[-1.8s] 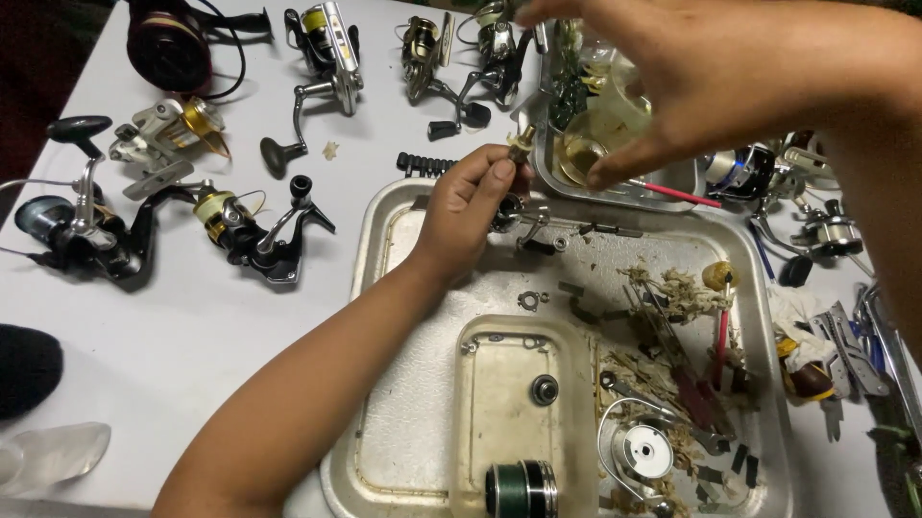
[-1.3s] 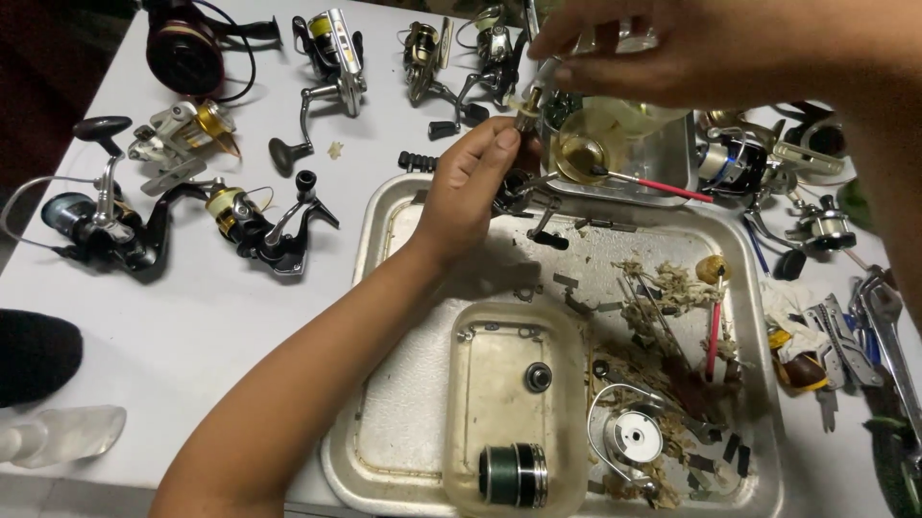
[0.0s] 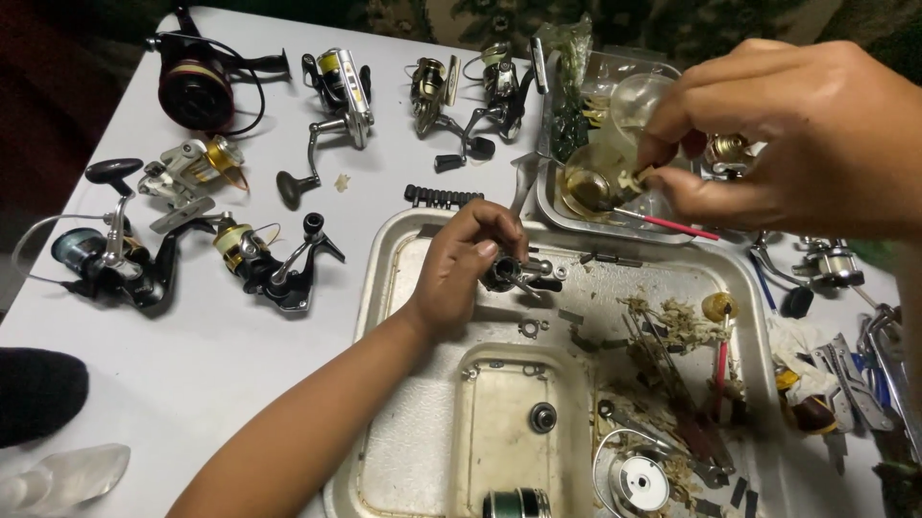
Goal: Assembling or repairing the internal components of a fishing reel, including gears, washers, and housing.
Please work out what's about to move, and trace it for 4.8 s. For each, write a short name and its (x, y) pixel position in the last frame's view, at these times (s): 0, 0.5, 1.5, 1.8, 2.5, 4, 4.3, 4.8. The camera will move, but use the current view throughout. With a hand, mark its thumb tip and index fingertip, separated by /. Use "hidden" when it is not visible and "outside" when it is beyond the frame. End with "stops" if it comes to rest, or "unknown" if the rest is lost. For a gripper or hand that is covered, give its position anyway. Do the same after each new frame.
partly disassembled reel body with crank: (504, 270) (502, 260) (497, 227) (514, 199) (510, 209) (524, 223) stops
brass pinion gear with cream collar: (631, 183) (644, 192) (640, 230) (639, 241) (638, 250) hidden hidden (619, 249)
left hand: (493, 245)/(513, 245) (489, 249)/(509, 231) (482, 189)/(516, 189) (498, 156)/(534, 155) (500, 173)/(529, 172) (521, 191)/(555, 184) (516, 185)/(551, 178) (514, 178)/(546, 173)
right hand: (655, 181)/(657, 165) (662, 190)/(665, 175) (644, 222)/(659, 217) (650, 242)/(663, 233) (650, 250)/(658, 238) (581, 290)/(575, 282) (577, 308)/(589, 288) (639, 256)/(638, 233)

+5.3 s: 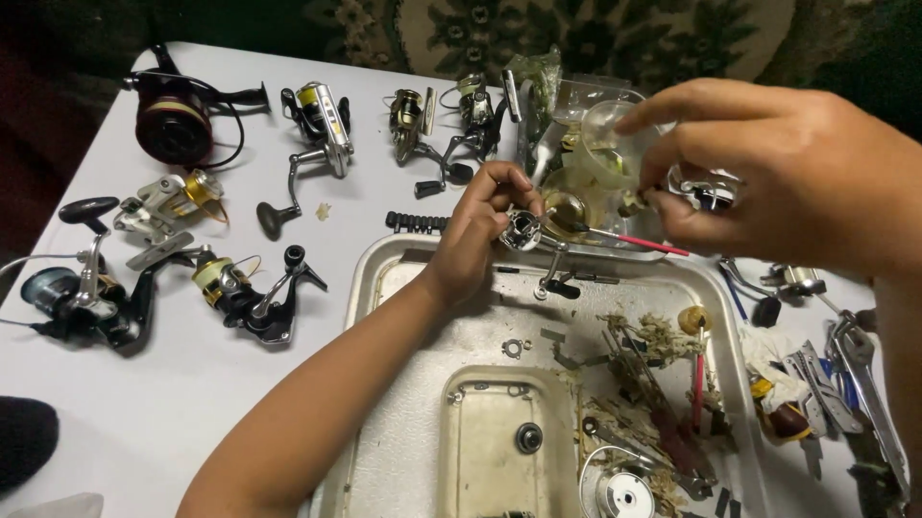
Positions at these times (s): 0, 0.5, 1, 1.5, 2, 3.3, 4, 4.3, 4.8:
brass pinion gear with cream collar: (631, 204) (620, 156) (581, 160) (572, 162) (564, 167) (527, 217) stops
left hand: (505, 222)/(526, 195) (531, 219)/(535, 208) (537, 217)/(544, 221) (534, 213)/(542, 216) (528, 212)/(543, 207) (500, 202)/(528, 179) (498, 197)/(528, 173) (499, 197)/(526, 170) (497, 195)/(524, 166)
right hand: (656, 195)/(660, 186) (647, 135)/(653, 131) (611, 144)/(606, 140) (604, 150)/(594, 143) (597, 160)/(588, 151) (544, 207)/(534, 197) (539, 213)/(530, 204) (531, 210)/(523, 205) (532, 218)/(525, 211)

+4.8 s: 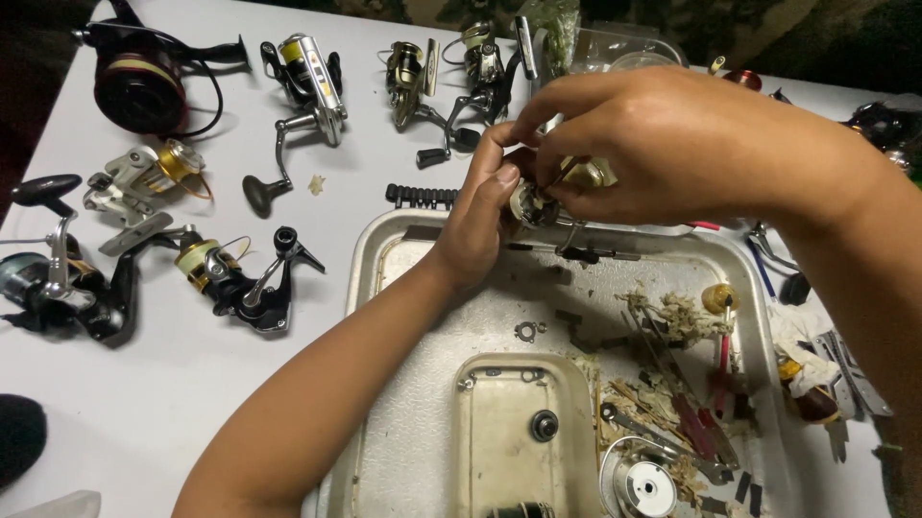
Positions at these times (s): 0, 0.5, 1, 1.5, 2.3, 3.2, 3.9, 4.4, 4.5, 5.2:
partly disassembled reel body with crank: (532, 204) (526, 200) (516, 197) (501, 186) (500, 183) (496, 182) (493, 180) (495, 183) (497, 182) (504, 190)
brass pinion gear with cream collar: (542, 193) (529, 192) (518, 186) (504, 175) (502, 173) (498, 170) (496, 168) (497, 172) (498, 170) (506, 177)
tiny metal screw: hidden hidden hidden hidden hidden (580, 249) (568, 269) hidden hidden hidden
left hand: (512, 167)/(542, 132) (507, 163)/(528, 141) (491, 157)/(515, 134) (473, 145)/(498, 123) (475, 151)/(498, 124) (466, 139)/(487, 112) (462, 142)/(486, 114) (472, 146)/(487, 118) (474, 149)/(488, 118) (489, 168)/(496, 127)
right hand: (555, 195)/(546, 186) (617, 199)/(613, 178) (585, 331)/(573, 318) (545, 326)/(542, 320) (538, 319)/(540, 311) (585, 250)/(595, 251) (572, 273)/(579, 269) (551, 302)/(555, 293) (549, 307)/(553, 298) (584, 235)/(576, 213)

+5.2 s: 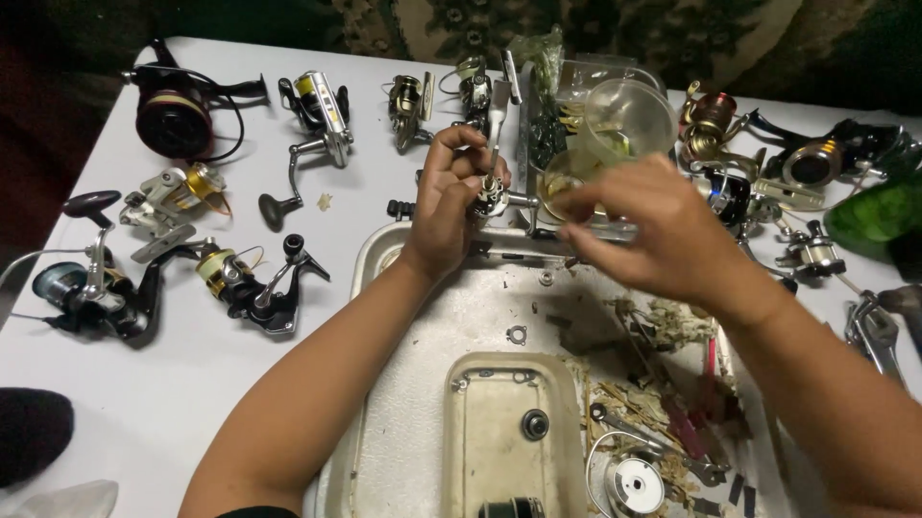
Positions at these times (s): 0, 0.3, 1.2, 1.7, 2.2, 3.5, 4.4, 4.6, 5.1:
right hand: (562, 237)/(554, 217) (505, 198)/(493, 176) (507, 194)/(508, 192) (500, 197)/(495, 189) (505, 195)/(490, 185) (517, 173)/(499, 168) (520, 175)/(501, 174) stops

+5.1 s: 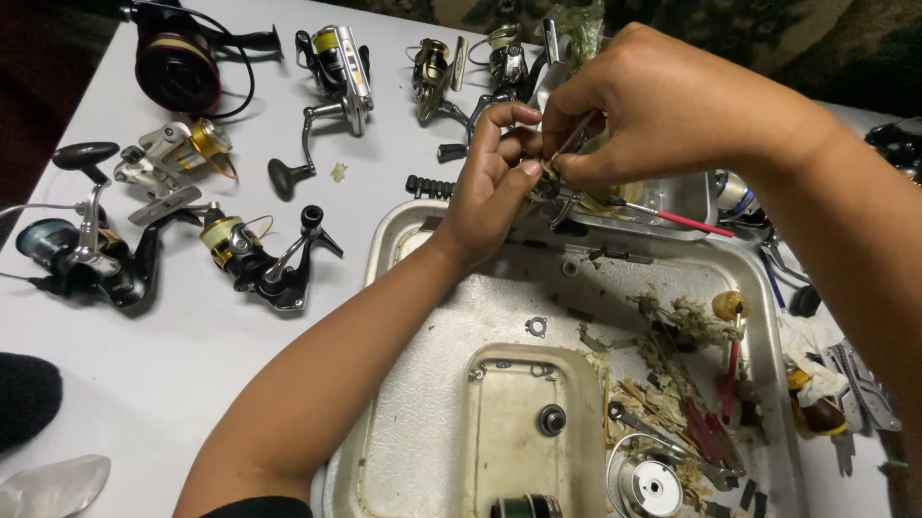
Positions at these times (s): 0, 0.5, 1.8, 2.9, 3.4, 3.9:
left hand: (535, 168)/(536, 120) (529, 170)/(531, 124) (538, 174)/(538, 125) (543, 181)/(539, 123) (528, 176)/(538, 121) (559, 204)/(552, 126)
right hand: (571, 158)/(550, 155) (551, 164)/(537, 159) (546, 173)/(535, 165) (548, 168)/(537, 158) (555, 173)/(539, 164) (574, 163)/(553, 163)

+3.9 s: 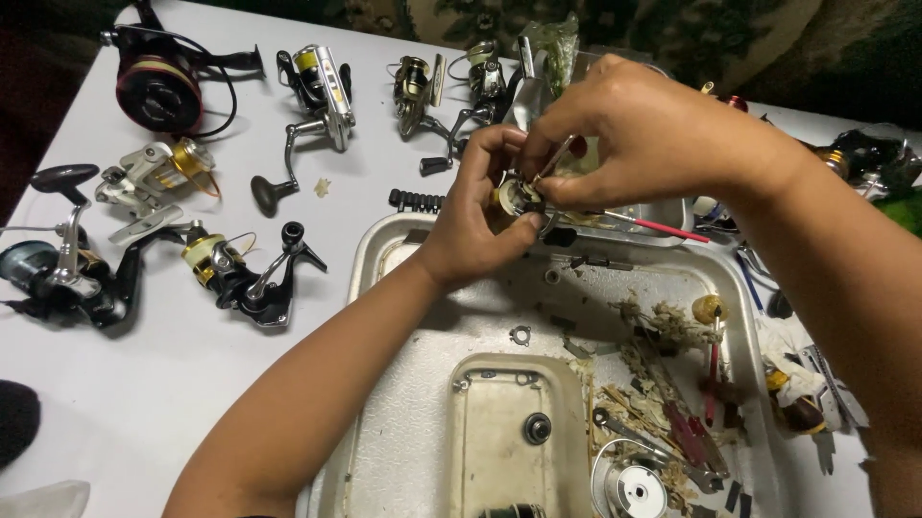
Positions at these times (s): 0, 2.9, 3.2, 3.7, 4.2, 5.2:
partly disassembled reel body with crank: (519, 197) (556, 244) (562, 258) (569, 266) (565, 272) (571, 295)
brass pinion gear with cream collar: (529, 190) (565, 235) (569, 252) (574, 260) (576, 270) (585, 287)
tiny metal screw: hidden hidden (880, 452) (634, 276) hidden hidden
left hand: (536, 218)/(526, 143) (573, 264)/(556, 188) (577, 279)/(562, 211) (585, 288)/(567, 236) (586, 292)/(568, 259) (602, 317)/(580, 289)

